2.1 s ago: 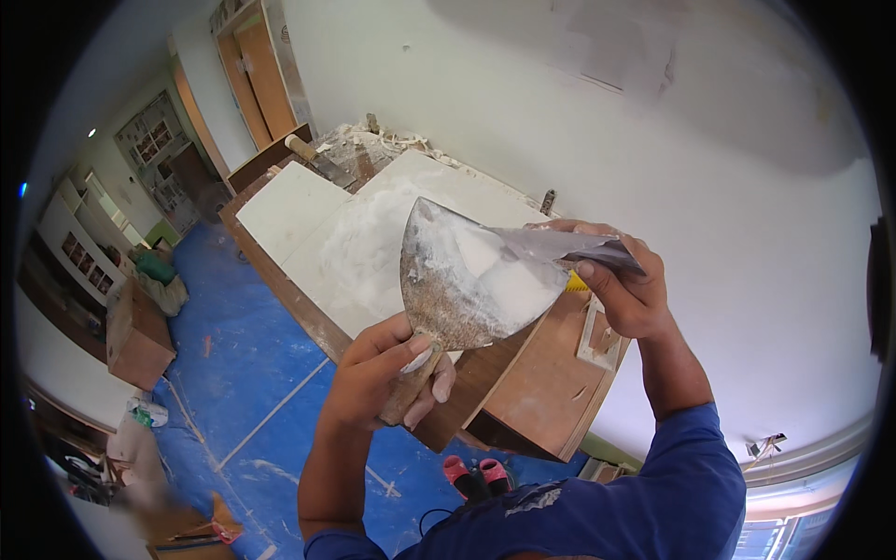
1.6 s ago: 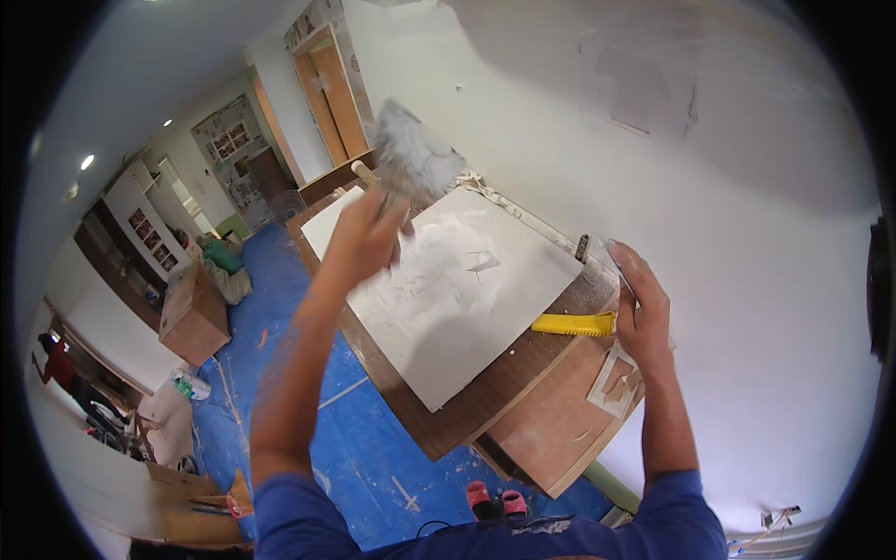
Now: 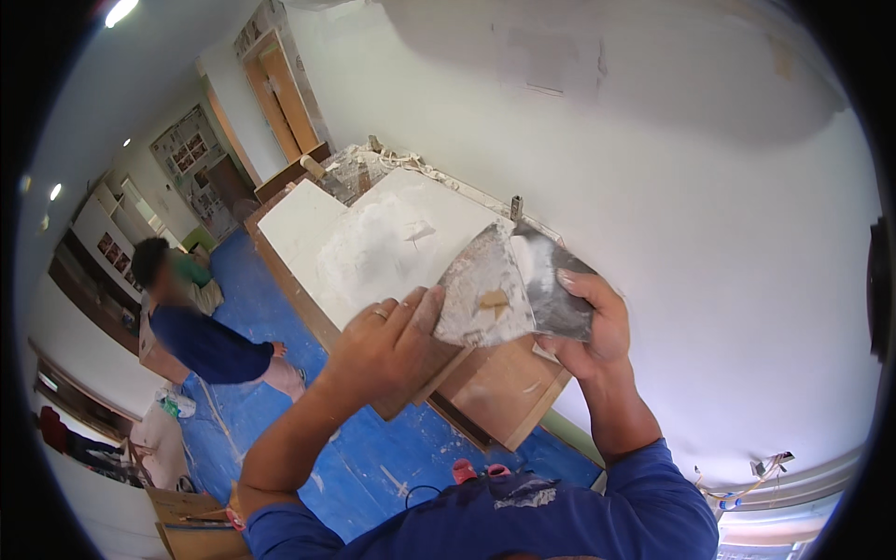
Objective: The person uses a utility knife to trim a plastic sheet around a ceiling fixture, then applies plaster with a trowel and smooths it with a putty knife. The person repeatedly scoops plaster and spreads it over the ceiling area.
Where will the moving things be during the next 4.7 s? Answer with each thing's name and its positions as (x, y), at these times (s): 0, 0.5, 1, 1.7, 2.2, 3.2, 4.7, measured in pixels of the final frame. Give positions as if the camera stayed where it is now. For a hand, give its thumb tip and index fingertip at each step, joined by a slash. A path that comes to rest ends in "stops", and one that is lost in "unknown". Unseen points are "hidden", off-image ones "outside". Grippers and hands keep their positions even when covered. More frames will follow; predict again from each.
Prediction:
wide putty knife with wooden handle: (479, 298) (504, 363) (531, 363) (585, 319) (612, 350) (595, 396) (817, 316)
rectangular steel scraper blade: (557, 284) (574, 322) (556, 283) (458, 325) (521, 321) (521, 361) (553, 87)
left hand: (417, 328)/(429, 286) (458, 409)/(474, 417) (508, 419)/(523, 400) (478, 378)/(444, 348) (493, 336)/(488, 307) (470, 384)/(511, 365) (553, 124)/(549, 100)
right hand: (581, 271)/(541, 257) (581, 345)/(564, 318) (546, 365)/(548, 323) (576, 398)/(568, 360) (585, 388)/(592, 349) (659, 422)/(614, 360) (790, 307)/(810, 293)

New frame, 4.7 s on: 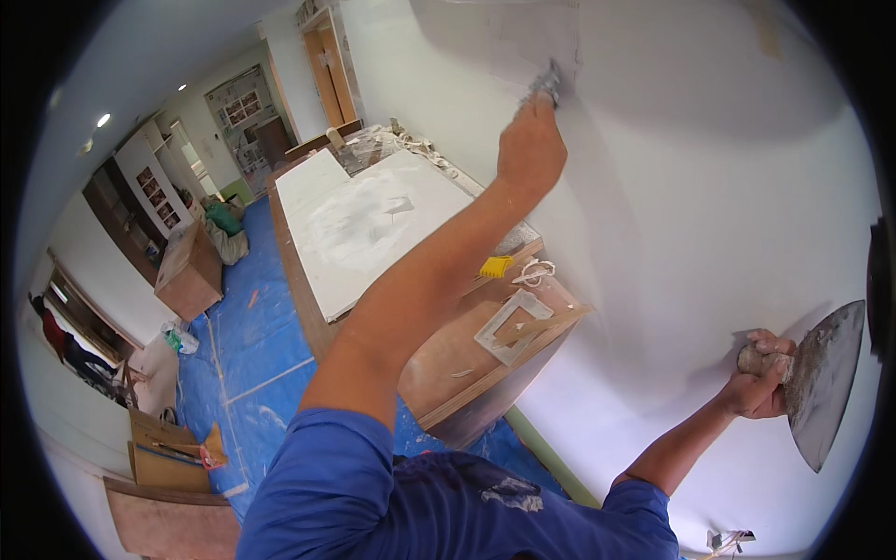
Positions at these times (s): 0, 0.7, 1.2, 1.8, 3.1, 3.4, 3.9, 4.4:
rectangular steel scraper blade: (546, 84) (529, 71) (474, 103) (535, 120) (483, 68) (497, 98) (546, 88) (543, 157)
left hand: (542, 120)/(542, 96) (531, 100)/(526, 87) (481, 118)/(476, 114) (534, 144)/(530, 133) (482, 85)/(478, 71) (492, 109)/(490, 91) (544, 118)/(539, 97) (523, 187)/(528, 159)
right hand: (781, 361)/(808, 349) (782, 362)/(810, 350) (782, 360)/(809, 351) (781, 361)/(809, 347) (775, 367)/(804, 355) (779, 367)/(807, 354) (776, 365)/(805, 354) (775, 361)/(793, 340)

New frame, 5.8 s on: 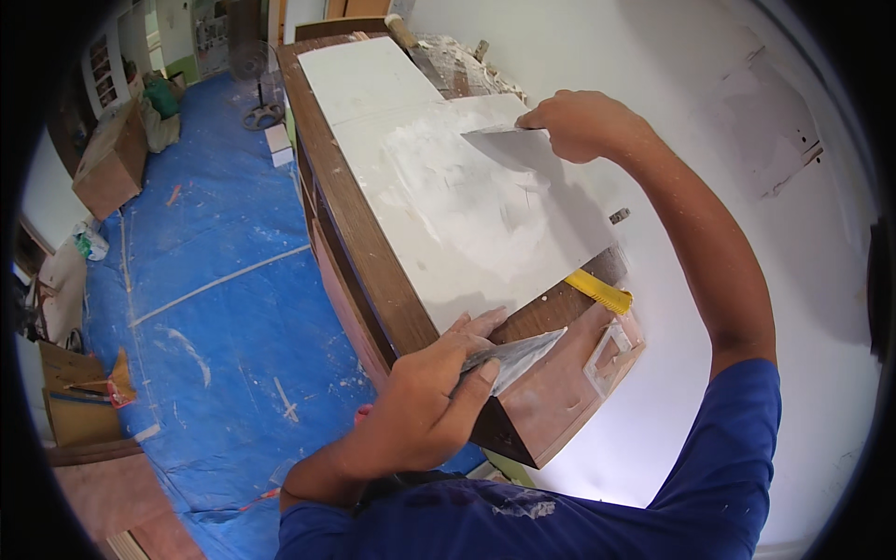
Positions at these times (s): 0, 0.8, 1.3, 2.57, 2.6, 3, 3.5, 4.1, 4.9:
wide putty knife with wooden handle: (518, 144) (599, 227) (686, 261) (611, 291) (605, 291) (590, 292) (627, 290) (669, 293) (655, 311)
rectangular steel scraper blade: (515, 358) (517, 361) (535, 245) (465, 268) (466, 267) (514, 334) (602, 298) (472, 274) (500, 298)
left hand: (493, 373)/(498, 358) (493, 373)/(498, 355) (487, 233)/(511, 207) (452, 232)/(448, 204) (453, 225)/(449, 196) (585, 263)/(601, 247) (582, 248)/(601, 236) (438, 300)/(463, 221) (473, 309)/(462, 277)
right hand: (583, 139)/(532, 131) (666, 193)/(613, 191) (659, 306)/(678, 247) (628, 337)/(651, 287) (623, 337)/(644, 286) (625, 334)/(632, 283) (642, 339)/(660, 292) (645, 304)/(670, 276) (641, 313)/(657, 289)

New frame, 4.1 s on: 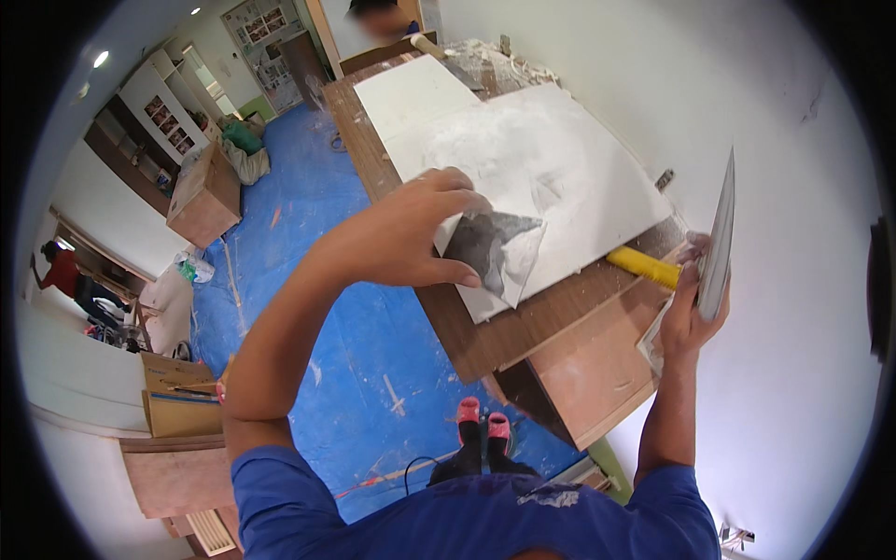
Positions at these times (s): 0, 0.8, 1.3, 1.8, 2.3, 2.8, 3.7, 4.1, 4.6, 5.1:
wide putty knife with wooden handle: (715, 252) (704, 274) (680, 290) (711, 278) hidden (686, 347) (730, 340) (690, 280) (676, 405) (739, 343)
rectangular steel scraper blade: (497, 252) (510, 269) (425, 234) (520, 178) (653, 132) (694, 185) (578, 240) (632, 319) (640, 368) (664, 341)
left hand: (466, 278)/(480, 207) (481, 279)/(471, 253) (382, 228)/(404, 195) (488, 174)/(492, 145) (637, 116)/(626, 74) (653, 217)/(650, 132) (551, 226)/(572, 210) (606, 286)/(612, 260) (616, 377)/(678, 370) (643, 337)/(643, 282)
right hand: (691, 268)/(713, 232) (688, 278)/(704, 250) (675, 273)/(698, 248) (676, 282)/(717, 247) unknown

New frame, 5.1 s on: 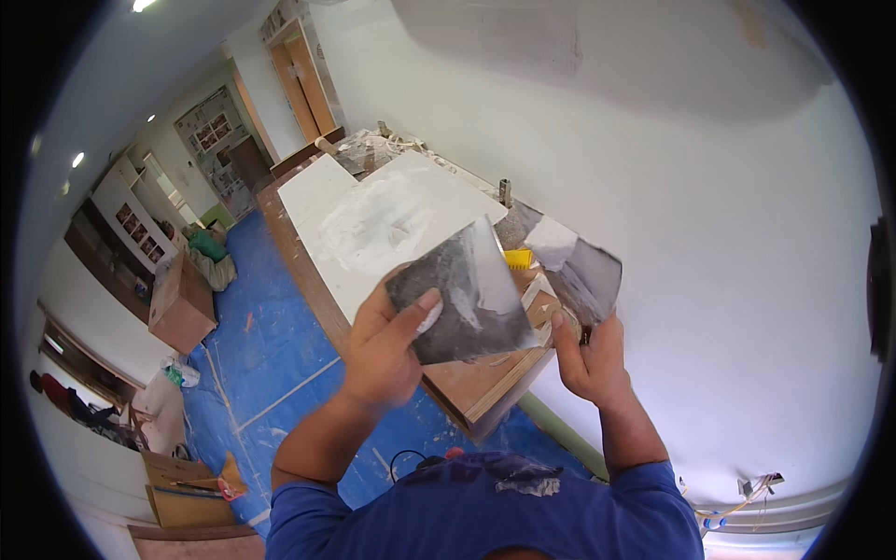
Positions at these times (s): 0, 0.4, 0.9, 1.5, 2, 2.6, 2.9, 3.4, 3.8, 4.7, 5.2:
wide putty knife with wooden handle: (580, 280) (549, 256) (623, 331) (631, 343) (632, 345) (630, 346) (632, 346) (632, 340) (638, 343) (635, 339) (645, 343)
rectangular steel scraper blade: (463, 294) (496, 270) outside outside outside outside outside outside outside (567, 22) outside
left hand: (426, 291)/(429, 258) (466, 261)/(475, 232) (520, 1)/outside outside outside outside outside (537, 1)/outside outside (550, 34)/(574, 10) outside
right hand: (561, 321)/(573, 264) (570, 308)/(550, 253) (601, 364)/(608, 335) (609, 368)/(614, 350) (611, 369)/(617, 349) (608, 370)/(616, 350) (609, 370)/(616, 350) (610, 362)/(617, 343) (615, 365)/(622, 347) (613, 363)/(621, 346) (623, 364)/(630, 345)

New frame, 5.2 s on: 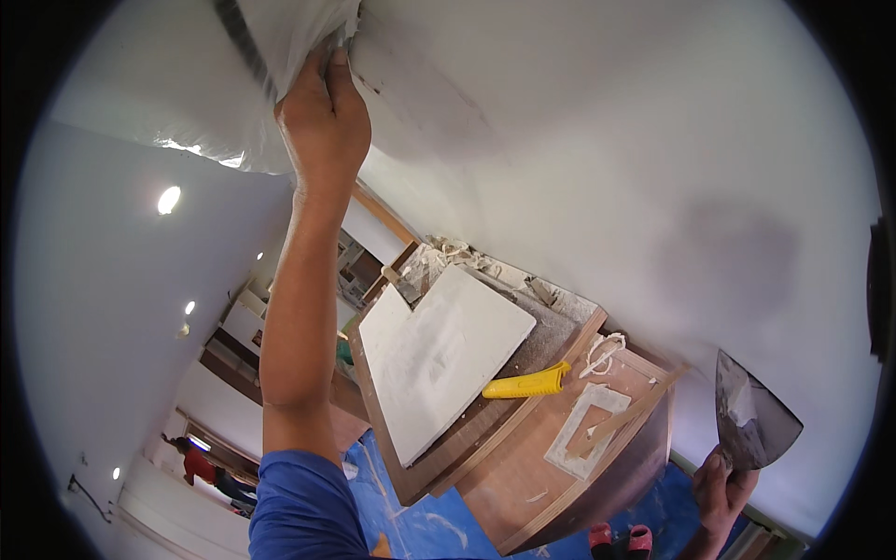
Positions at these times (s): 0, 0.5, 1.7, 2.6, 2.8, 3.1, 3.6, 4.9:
wide putty knife with wooden handle: (749, 423) (746, 434) (738, 445) (433, 495) (433, 514) (460, 509) (470, 449) (376, 150)
rectangular steel scraper blade: (336, 42) (408, 50) (442, 130) (386, 477) (412, 467) (380, 458) (332, 447) (344, 305)
left hand: (337, 57)/(333, 43) (389, 93)/(397, 58) (427, 173)/(440, 118) (390, 477)/(358, 464) (389, 471)/(386, 455) (346, 460)/(365, 435) (325, 474)/(318, 442) (328, 322)/(342, 296)
right hand: (717, 460)/(730, 430) (714, 472)/(727, 446) (699, 485)/(712, 457) (465, 545)/(456, 463) outside/(453, 472) (473, 530)/(419, 495) (479, 511)/(474, 436) (451, 104)/(351, 139)

